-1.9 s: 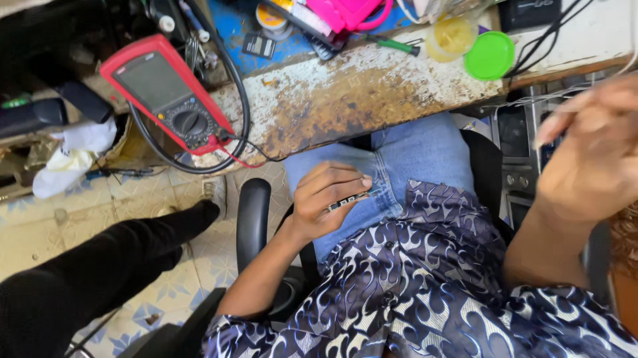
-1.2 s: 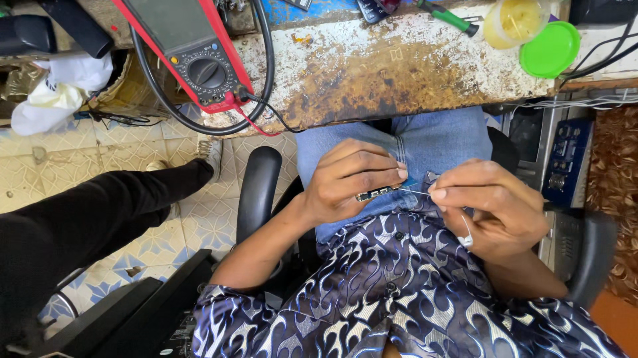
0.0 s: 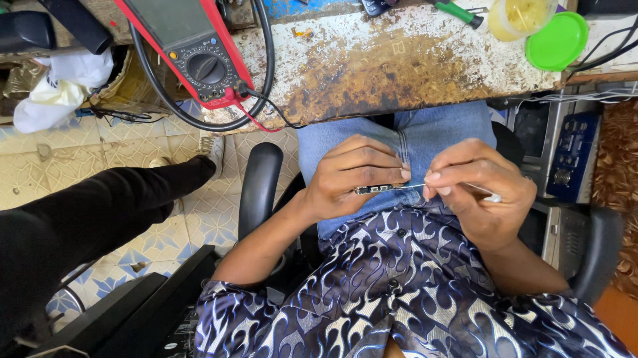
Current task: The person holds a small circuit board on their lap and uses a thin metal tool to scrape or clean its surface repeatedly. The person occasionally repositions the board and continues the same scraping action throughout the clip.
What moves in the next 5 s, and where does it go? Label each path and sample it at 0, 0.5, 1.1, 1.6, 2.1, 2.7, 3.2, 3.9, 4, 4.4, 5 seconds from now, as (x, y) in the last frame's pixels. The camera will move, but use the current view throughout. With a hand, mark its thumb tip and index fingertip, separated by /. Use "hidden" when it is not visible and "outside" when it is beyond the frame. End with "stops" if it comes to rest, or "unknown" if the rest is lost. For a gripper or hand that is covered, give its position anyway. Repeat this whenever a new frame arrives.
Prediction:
open metal safety pin: (465, 185) (465, 199) (460, 196) (469, 199) (461, 205) (458, 194) (462, 195) (473, 194) (469, 199) (462, 208) (455, 196)
right hand: (440, 181)/(430, 182) (441, 184)/(432, 186) (436, 181)/(426, 183) (445, 186)/(436, 184) (441, 192)/(429, 188) (435, 179)/(429, 179) (439, 182)/(430, 181) (451, 179)/(439, 180) (447, 187)/(437, 182) (440, 198)/(433, 187) (433, 179)/(427, 181)

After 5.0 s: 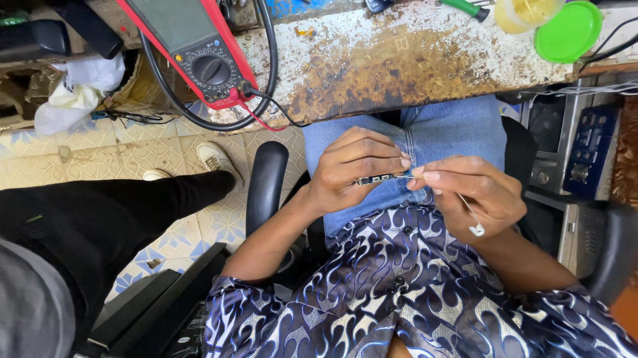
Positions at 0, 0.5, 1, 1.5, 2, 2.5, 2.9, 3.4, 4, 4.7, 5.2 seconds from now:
open metal safety pin: (456, 193) (463, 182) (469, 194) (457, 198) (459, 193) (461, 187) (462, 182) (476, 191) (469, 197) (460, 206) (448, 206)
right hand: (434, 177)/(427, 178) (442, 180)/(434, 173) (446, 182)/(436, 175) (436, 171)/(428, 175) (438, 184)/(430, 178) (436, 178)/(432, 179) (436, 177)/(429, 175) (459, 180)/(450, 179) (454, 175)/(442, 173) (443, 175)/(437, 179) (433, 181)/(420, 182)

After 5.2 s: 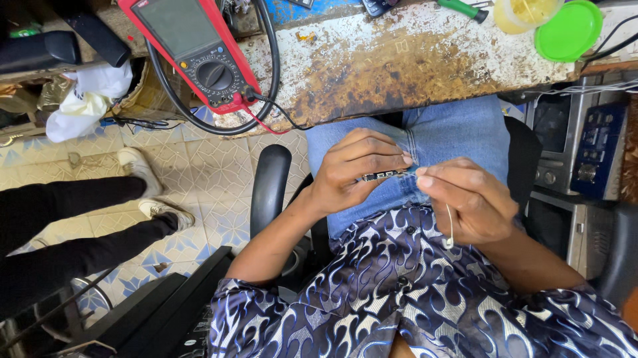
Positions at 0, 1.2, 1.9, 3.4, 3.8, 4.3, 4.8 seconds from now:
open metal safety pin: (447, 205) (458, 206) (453, 204) (466, 198) (462, 197) (454, 198) (448, 208)
right hand: (432, 180)/(419, 181) (441, 185)/(429, 181) (436, 183)/(424, 180) (449, 188)/(443, 174) (445, 185)/(437, 170) (437, 176)/(426, 171) (431, 183)/(421, 181)

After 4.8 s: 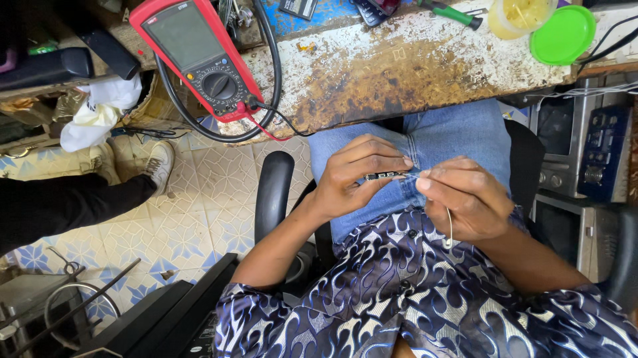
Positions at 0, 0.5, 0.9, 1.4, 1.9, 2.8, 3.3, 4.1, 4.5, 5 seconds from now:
small circuit board: (389, 175) (385, 172) (384, 172) (372, 148) (373, 156) (367, 170) (383, 196) (389, 198) (393, 195) (395, 195)
open metal safety pin: (447, 209) (440, 210) (440, 210) (455, 175) (441, 176) (458, 221) (474, 243) (459, 220) (454, 214) (451, 206)
left hand: (402, 175)/(410, 170) (401, 175)/(407, 166) (395, 178)/(404, 169) (382, 149)/(383, 134) (381, 153)/(385, 135) (383, 175)/(381, 165) (404, 203)/(402, 191) (410, 201)/(408, 192) (413, 199)/(410, 189) (415, 200)/(412, 189)
right hand: (429, 185)/(419, 183) (424, 185)/(413, 185) (425, 190)/(418, 187) (443, 167)/(436, 149) (429, 166)/(419, 153) (438, 215)/(439, 198) (446, 231)/(441, 219) (445, 219)/(432, 205) (441, 214)/(427, 201) (437, 201)/(427, 188)

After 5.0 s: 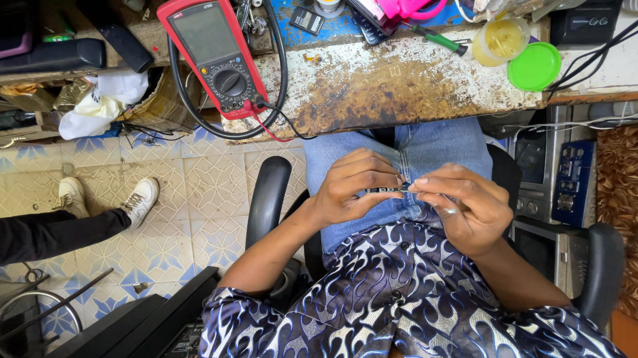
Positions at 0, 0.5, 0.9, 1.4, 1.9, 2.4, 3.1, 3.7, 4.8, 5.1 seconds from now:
right hand: (424, 194)/(415, 184) (412, 196)/(406, 189) (422, 199)/(411, 190) (434, 210)/(420, 200) (437, 206)/(421, 197) (431, 201)/(416, 192) (425, 202)/(414, 194) (433, 204)/(419, 198) (419, 193)/(415, 193) (424, 192)/(419, 196)

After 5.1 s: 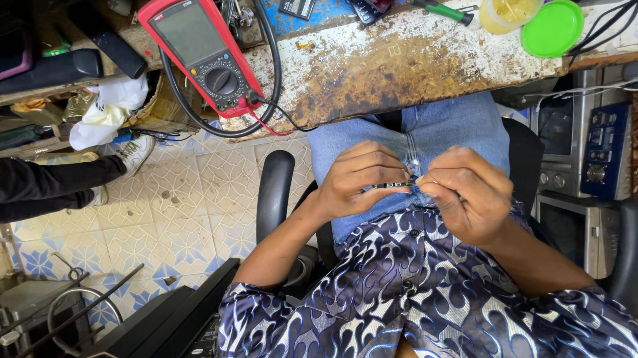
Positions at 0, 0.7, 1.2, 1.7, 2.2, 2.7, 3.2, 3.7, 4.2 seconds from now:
open metal safety pin: (431, 182) (442, 180) (441, 182) (447, 189) (453, 190) (450, 200) (445, 196) (444, 185) (445, 196)

